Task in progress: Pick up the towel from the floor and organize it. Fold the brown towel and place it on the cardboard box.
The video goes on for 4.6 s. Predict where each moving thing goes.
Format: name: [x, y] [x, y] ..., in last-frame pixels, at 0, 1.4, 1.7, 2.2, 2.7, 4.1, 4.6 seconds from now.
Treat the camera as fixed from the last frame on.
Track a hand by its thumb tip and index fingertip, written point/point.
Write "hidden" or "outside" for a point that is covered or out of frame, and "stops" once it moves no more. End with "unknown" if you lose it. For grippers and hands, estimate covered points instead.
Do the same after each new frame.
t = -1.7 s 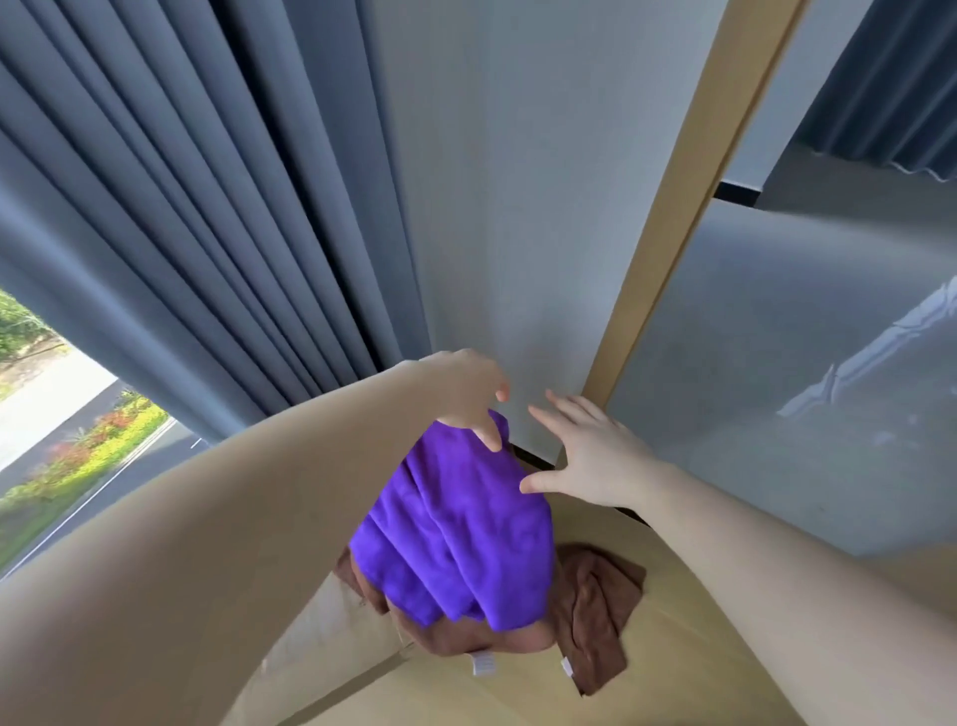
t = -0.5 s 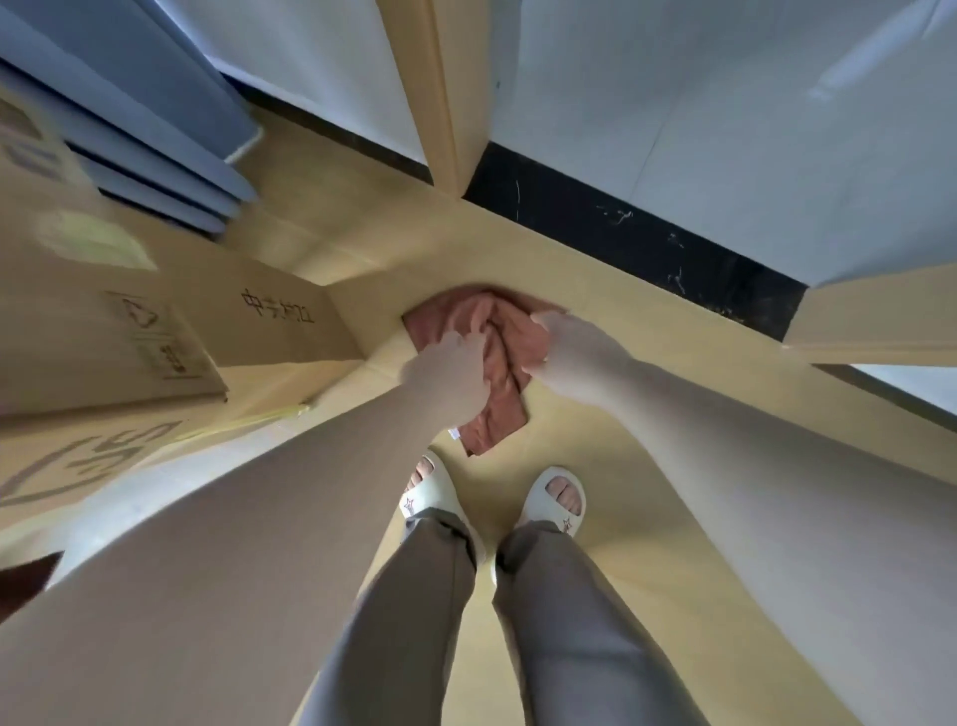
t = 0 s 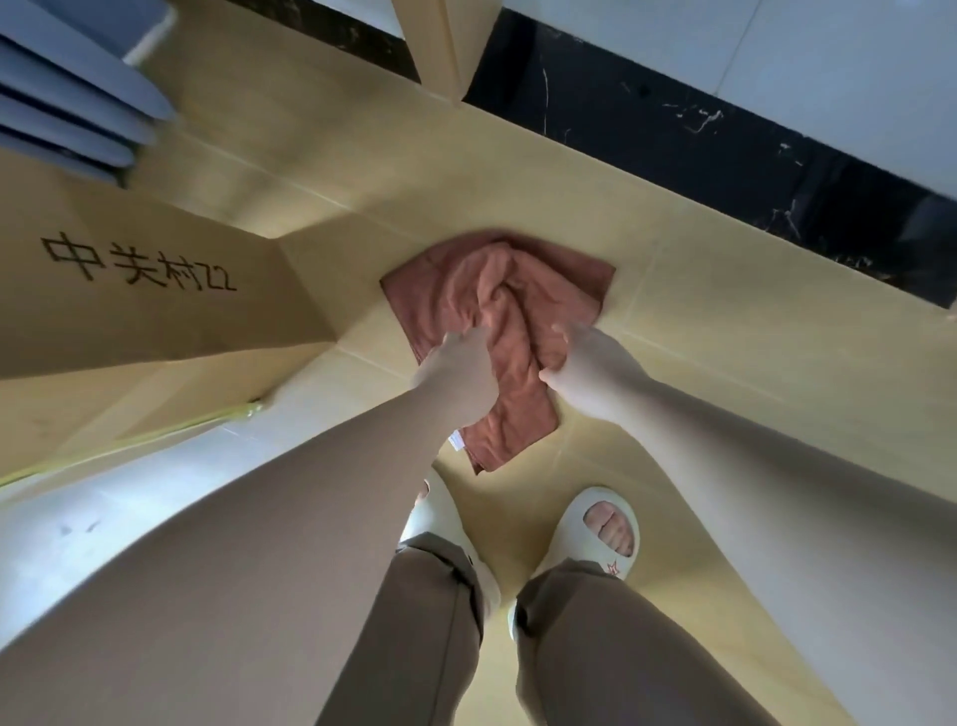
brown towel: [505, 332] [602, 358] hidden hidden hidden hidden hidden
left hand: [483, 370]/[483, 339] [558, 307]/[596, 296] unknown
right hand: [542, 366]/[557, 323] [642, 331]/[618, 309] unknown

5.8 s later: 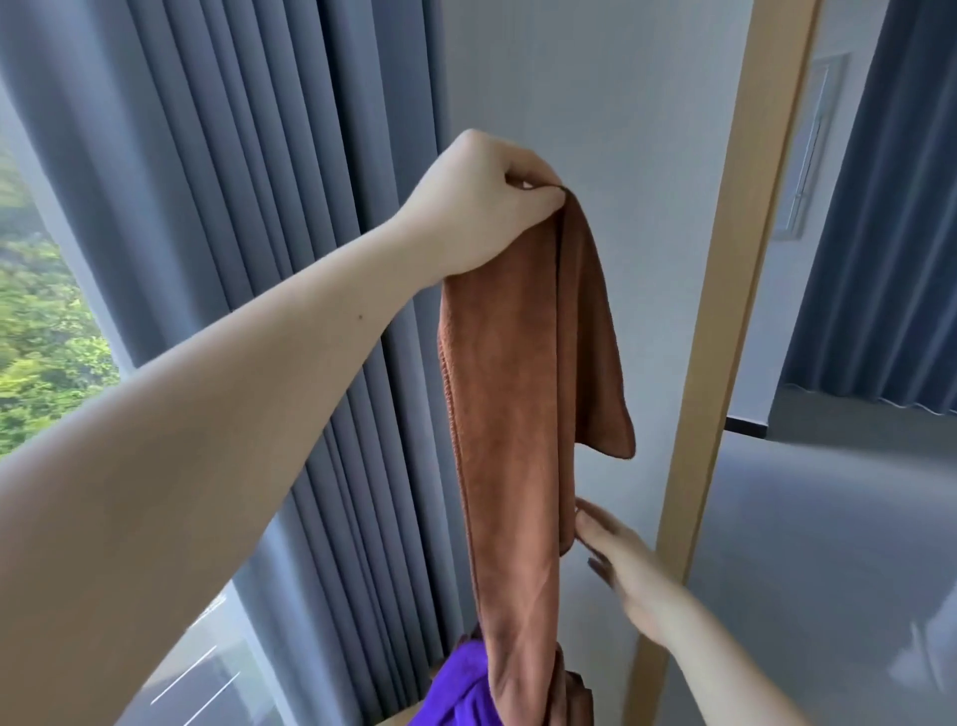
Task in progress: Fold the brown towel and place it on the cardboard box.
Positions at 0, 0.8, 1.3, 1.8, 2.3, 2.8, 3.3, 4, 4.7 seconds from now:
brown towel: [520, 419] [541, 429] [553, 534] [546, 502] [560, 482] [552, 454] [554, 453] [622, 431] [610, 418]
left hand: [551, 185]/[561, 190] [500, 277]/[519, 268] [495, 455]/[501, 469] [549, 404]/[531, 410] [504, 363]/[506, 376] [463, 359]/[455, 345] [475, 363]/[451, 354] [457, 305]/[458, 321] [454, 285]/[459, 280]
right hand: [570, 510]/[562, 497] [527, 446]/[524, 439] [577, 421]/[537, 426] [559, 410]/[541, 414] [660, 328]/[622, 357] [657, 335]/[646, 340] [673, 333]/[655, 313] [780, 275]/[758, 277] [787, 287]/[799, 275]

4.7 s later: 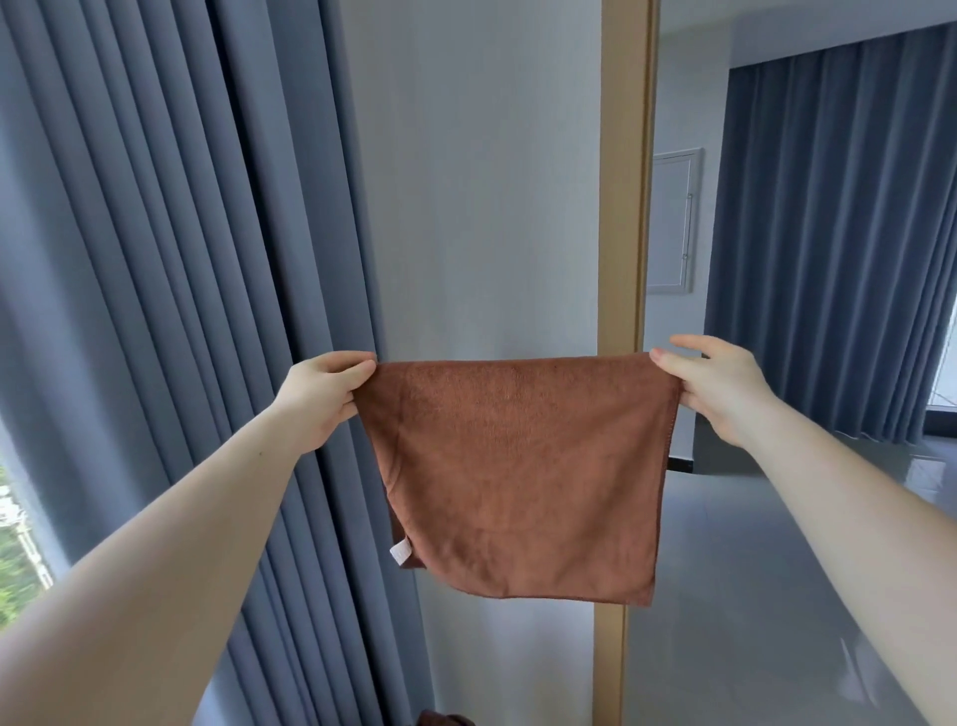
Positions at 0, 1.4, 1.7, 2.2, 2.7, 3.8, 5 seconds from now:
brown towel: [523, 476] [535, 463] [542, 455] [551, 501] [539, 487] [537, 484] [557, 480]
left hand: [373, 364]/[378, 359] [381, 355]/[381, 358] [382, 338]/[393, 348] [408, 374]/[417, 361] [466, 371]/[482, 353] [540, 340]/[527, 365] [472, 323]/[465, 319]
right hand: [651, 352]/[662, 340] [677, 330]/[679, 335] [701, 313]/[692, 327] [676, 338]/[662, 356] [629, 366]/[613, 367] [584, 408]/[591, 425] [597, 334]/[591, 339]

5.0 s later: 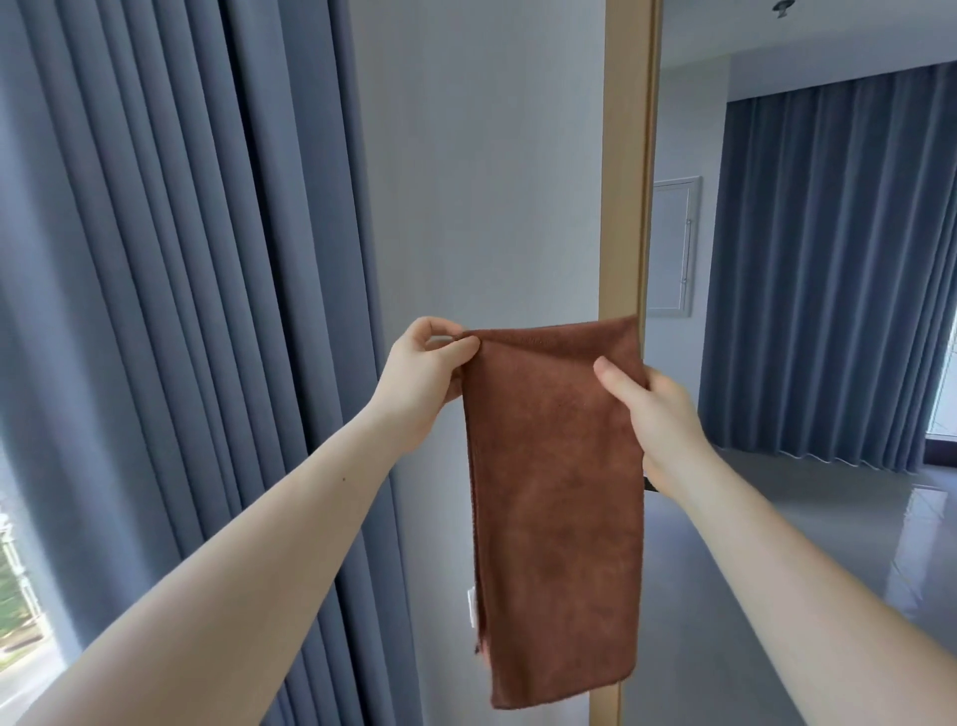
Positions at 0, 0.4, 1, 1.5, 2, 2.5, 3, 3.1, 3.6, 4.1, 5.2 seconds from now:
brown towel: [555, 506] [558, 511] [572, 527] [533, 532] [507, 539] [503, 614] outside outside hidden outside outside
left hand: [473, 345]/[466, 341] [532, 358]/[512, 339] [587, 348]/[571, 355] [561, 344]/[543, 346] [524, 361]/[512, 365] [494, 456]/[481, 421] outside/[215, 721] outside outside outside outside
right hand: [597, 359]/[591, 363] [553, 369]/[543, 378] [571, 469]/[563, 453] [568, 610]/[555, 582] [559, 663]/[547, 639] [463, 498]/[457, 485] [358, 624]/[356, 620] [333, 658]/[332, 656] outside outside outside

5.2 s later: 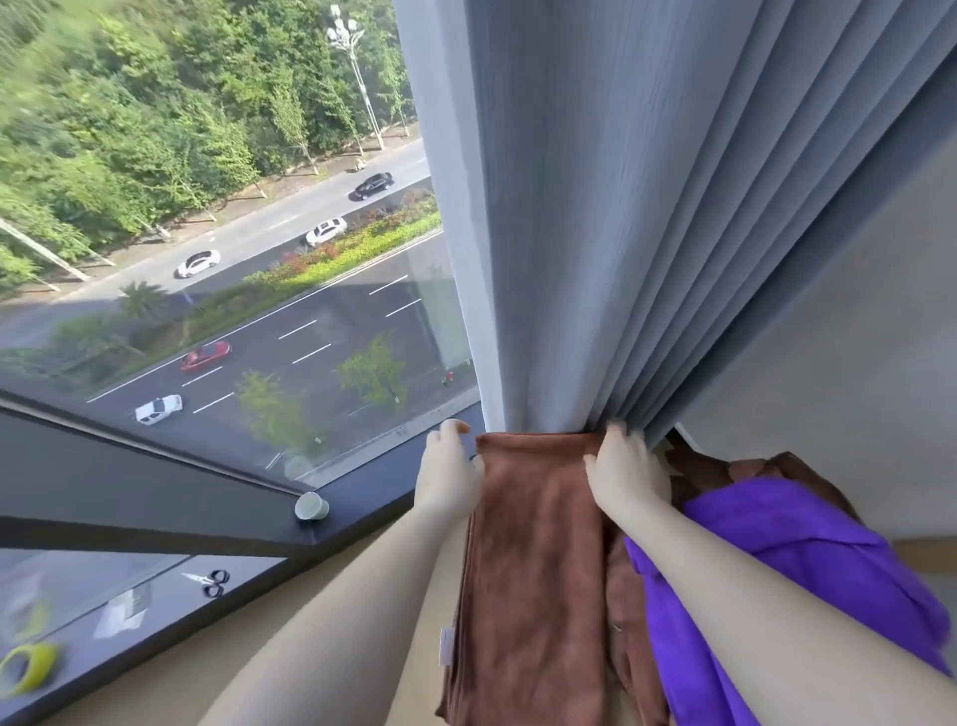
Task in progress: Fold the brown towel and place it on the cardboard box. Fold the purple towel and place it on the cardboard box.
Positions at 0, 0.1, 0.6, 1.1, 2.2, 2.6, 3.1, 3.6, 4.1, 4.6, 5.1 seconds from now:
purple towel: [800, 584] [800, 584] [800, 584] [800, 584] [769, 661] [831, 675] outside outside outside outside outside
left hand: [477, 451]/[469, 432] [489, 471]/[494, 456] [509, 590]/[534, 490] [574, 559]/[596, 464] [751, 507]/[753, 497] outside unknown
right hand: [594, 453]/[609, 434] [606, 489]/[607, 465] [563, 565]/[569, 475] [597, 519]/[607, 479] [883, 579]/[879, 552] [927, 622]/[928, 611] outside outside outside unknown

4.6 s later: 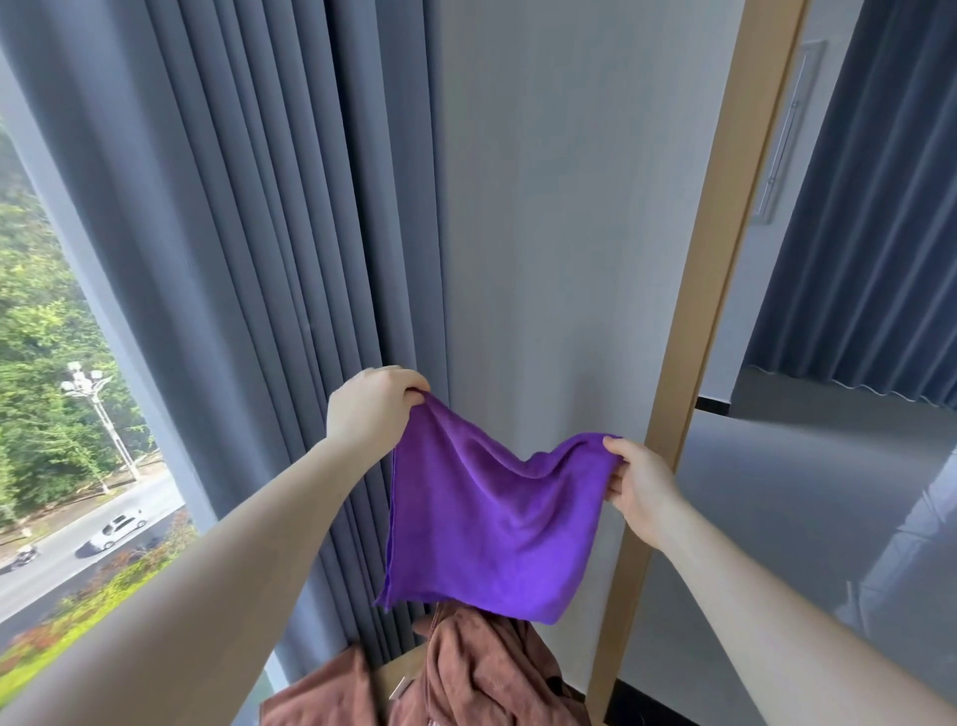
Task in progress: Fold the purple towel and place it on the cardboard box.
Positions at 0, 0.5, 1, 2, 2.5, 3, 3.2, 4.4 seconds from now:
purple towel: [490, 516] [537, 500] [542, 443] [547, 435] [526, 445] [545, 444] [549, 448] [566, 442]
left hand: [410, 384]/[428, 387] [376, 409]/[384, 406] [394, 415]/[405, 408] [402, 371]/[414, 351] [389, 332]/[395, 312] [410, 321]/[414, 315] [420, 324]/[418, 308] [426, 310]/[438, 323]
right hand: [599, 444]/[592, 444] [622, 375]/[595, 376] [633, 320]/[644, 331] [670, 319]/[668, 325] [666, 349]/[661, 337] [697, 336]/[700, 323] [704, 341]/[709, 326] [722, 330]/[714, 337]

